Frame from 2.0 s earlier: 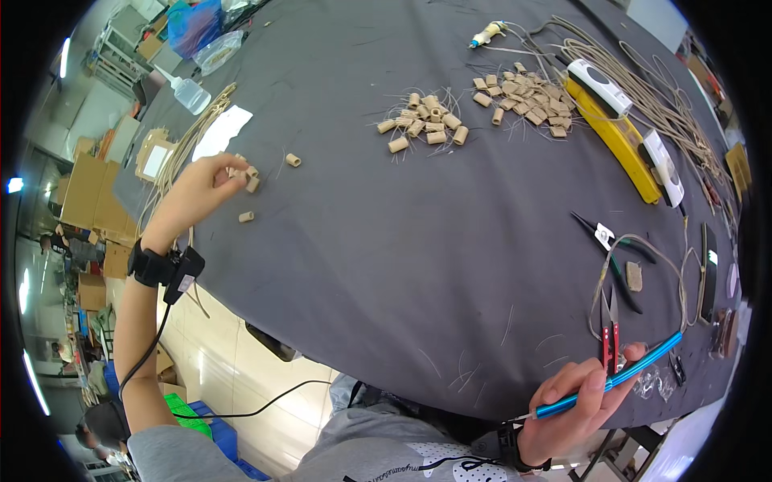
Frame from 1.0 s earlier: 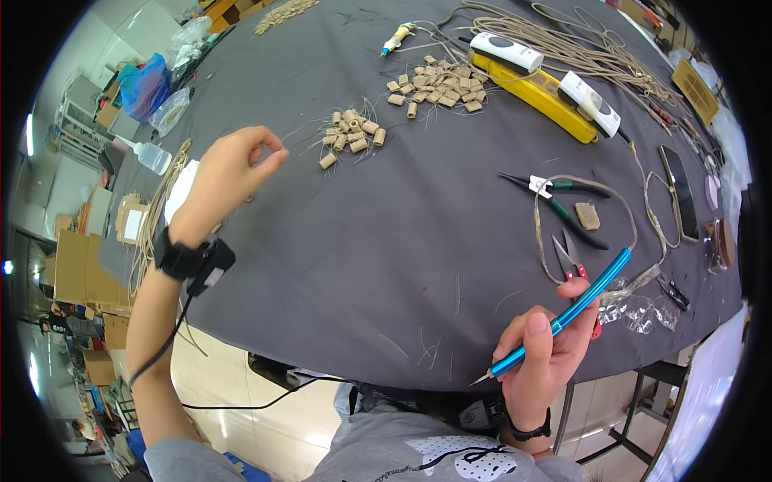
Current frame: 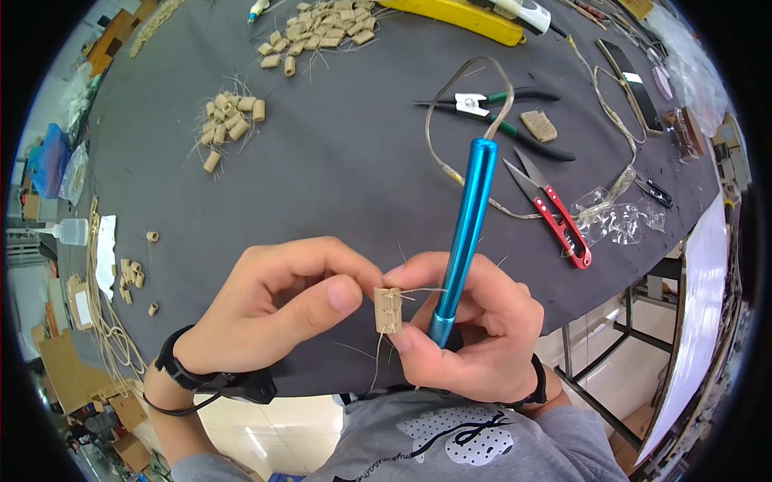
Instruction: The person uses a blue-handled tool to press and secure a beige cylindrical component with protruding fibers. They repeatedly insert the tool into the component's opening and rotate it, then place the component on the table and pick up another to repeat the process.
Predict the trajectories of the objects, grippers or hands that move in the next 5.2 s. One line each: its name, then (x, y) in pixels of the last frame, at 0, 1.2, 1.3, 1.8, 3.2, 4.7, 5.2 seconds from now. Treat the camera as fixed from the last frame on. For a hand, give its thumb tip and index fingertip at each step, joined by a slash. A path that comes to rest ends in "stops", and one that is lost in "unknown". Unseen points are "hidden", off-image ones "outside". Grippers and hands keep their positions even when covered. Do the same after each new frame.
blue-handled corded heating pen: (464, 241) (499, 241) (493, 245) (494, 238) (500, 251) (463, 249) (465, 256)
beige stitched tube with threads: (387, 310) (407, 306) (403, 307) (408, 310) (410, 289) (400, 301) (407, 303)
left hand: (354, 288)/(379, 290) (386, 353)/(367, 279) (388, 340)/(385, 296) (388, 307)/(384, 302) (391, 301)/(373, 296) (346, 275)/(338, 303) (368, 296)/(413, 314)
right hand: (400, 337)/(410, 275) (408, 330)/(425, 261) (402, 329)/(418, 261) (409, 329)/(428, 266) (423, 312)/(447, 286) (391, 332)/(412, 278) (396, 340)/(411, 274)

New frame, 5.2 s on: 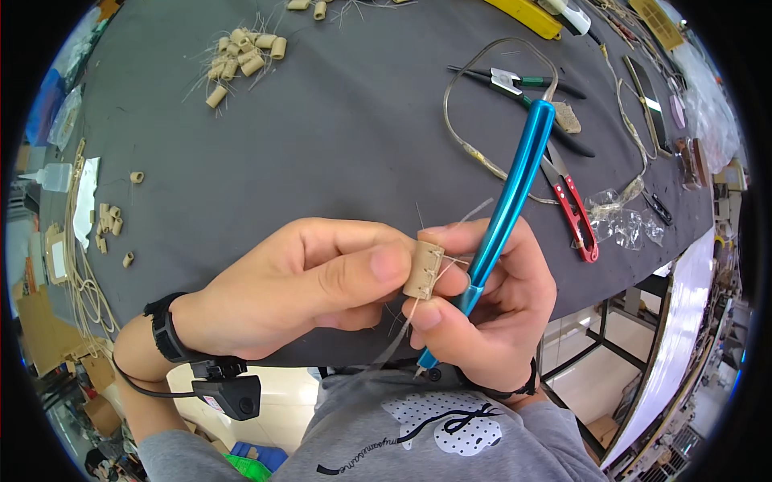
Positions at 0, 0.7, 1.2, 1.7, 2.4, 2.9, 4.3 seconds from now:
blue-handled corded heating pen: (501, 223) (585, 290) (570, 304) (563, 306) (561, 305) (568, 305) (579, 286)
beige stitched tube with threads: (423, 270) (435, 265) stops
left hand: (402, 250)/(430, 282) (416, 249)/(436, 287) (425, 272)/(438, 278) stops
right hand: (414, 310)/(437, 236) (641, 308)/(620, 243) (631, 327)/(607, 257) (622, 340)/(602, 264) (621, 343)/(600, 265) (625, 338)/(611, 261) (635, 307)/(619, 248)

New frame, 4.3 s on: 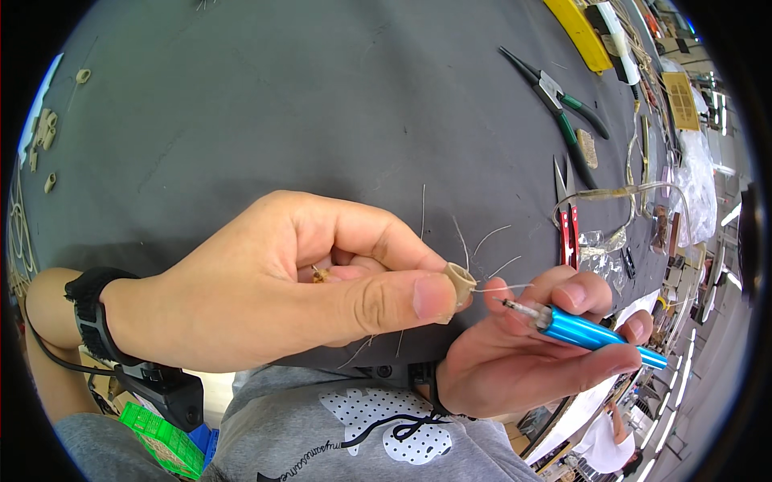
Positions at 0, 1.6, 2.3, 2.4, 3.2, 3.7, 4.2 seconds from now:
blue-handled corded heating pen: (589, 335) (563, 323) (562, 379) (561, 378) (563, 364) (611, 366) (597, 316)
beige stitched tube with threads: (460, 283) (437, 275) (443, 280) (443, 280) (443, 276) (436, 280) (426, 276)
left hand: (448, 293)/(434, 294) (436, 251)/(438, 302) (428, 258)/(448, 296) (429, 258)/(448, 295) (426, 261)/(447, 289) (420, 266)/(442, 297) (427, 253)/(427, 295)
right hand: (636, 369)/(640, 312) (623, 316)/(612, 260) (588, 439)/(645, 395) (588, 440)/(646, 391) (591, 433)/(648, 373) (632, 391)/(639, 335) (638, 327)/(628, 282)

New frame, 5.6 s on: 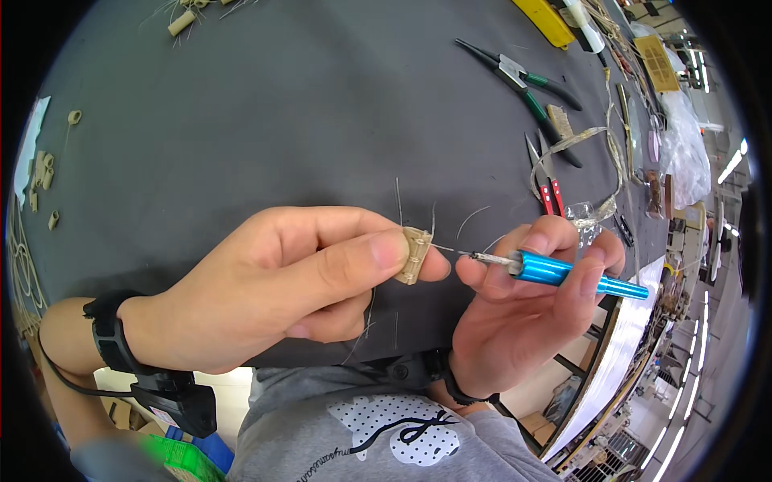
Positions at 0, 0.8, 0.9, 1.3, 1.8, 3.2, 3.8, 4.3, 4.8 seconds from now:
blue-handled corded heating pen: (564, 275) (549, 315) (544, 315) (542, 313) (545, 314) (534, 325) stops
right hand: (612, 272)/(594, 231) (584, 351)/(614, 284) (580, 352)/(608, 288) (575, 348)/(610, 284) (584, 360)/(612, 285) (547, 359)/(626, 279) (554, 354)/(629, 280) stops

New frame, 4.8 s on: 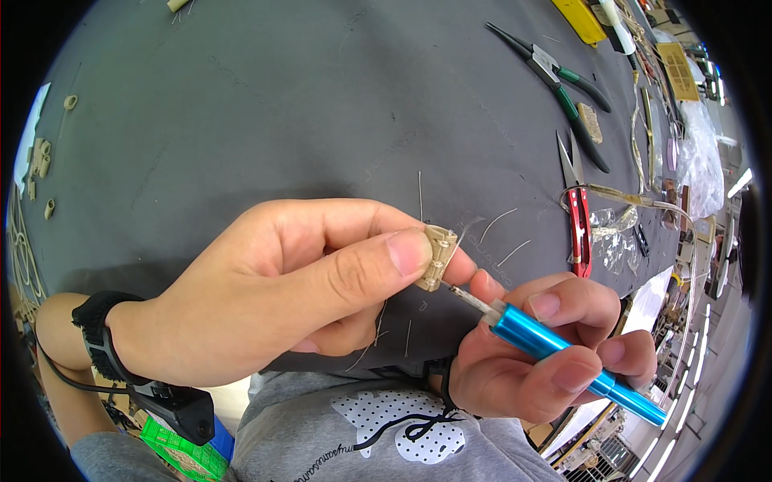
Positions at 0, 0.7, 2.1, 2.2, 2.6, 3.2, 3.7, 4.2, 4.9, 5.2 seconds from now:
blue-handled corded heating pen: (562, 354) (568, 301) (615, 353) (611, 360) (584, 363) (576, 355) (569, 350) (570, 350) (572, 377) (567, 367)
beige stitched tube with threads: (435, 257) (430, 257) (432, 247) (432, 248) (434, 243) (434, 240) (435, 238) (434, 237) (427, 241) (433, 244)
right hand: (589, 390)/(670, 311) (577, 278)/(586, 208) (644, 363)/(654, 297) (644, 385)/(660, 313) (619, 409)/(664, 339) (616, 403)/(652, 326) (615, 407)/(650, 325) (618, 410)/(644, 326) (587, 460)/(642, 360) (588, 449)/(644, 349)

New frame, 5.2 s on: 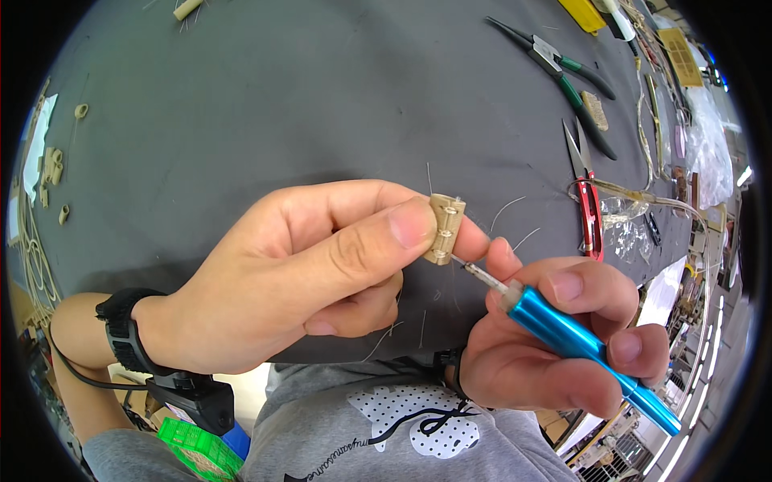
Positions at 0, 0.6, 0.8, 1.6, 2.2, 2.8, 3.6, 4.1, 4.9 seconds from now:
blue-handled corded heating pen: (577, 345) (577, 342) (588, 336) (582, 323) (614, 324) (639, 340) (611, 395) (610, 393) (603, 399)
beige stitched tube with threads: (444, 229) (447, 229) (443, 230) (446, 229) (448, 235) (439, 316) (422, 325) (427, 326) (423, 316)
left hand: (419, 186)/(448, 251) (418, 186)/(449, 252) (413, 185)/(445, 253) (420, 189)/(448, 252) (419, 197)/(445, 255) (418, 365)/(410, 273) (406, 368)/(356, 284) (404, 370)/(356, 277) (412, 367)/(353, 270)
right hand: (600, 429)/(650, 324) (611, 419)/(648, 324) (621, 400)/(649, 320) (632, 377)/(645, 299) (656, 366)/(654, 300) (671, 370)/(671, 311) (607, 449)/(614, 372) (530, 445)/(589, 456) (563, 361)/(606, 467)

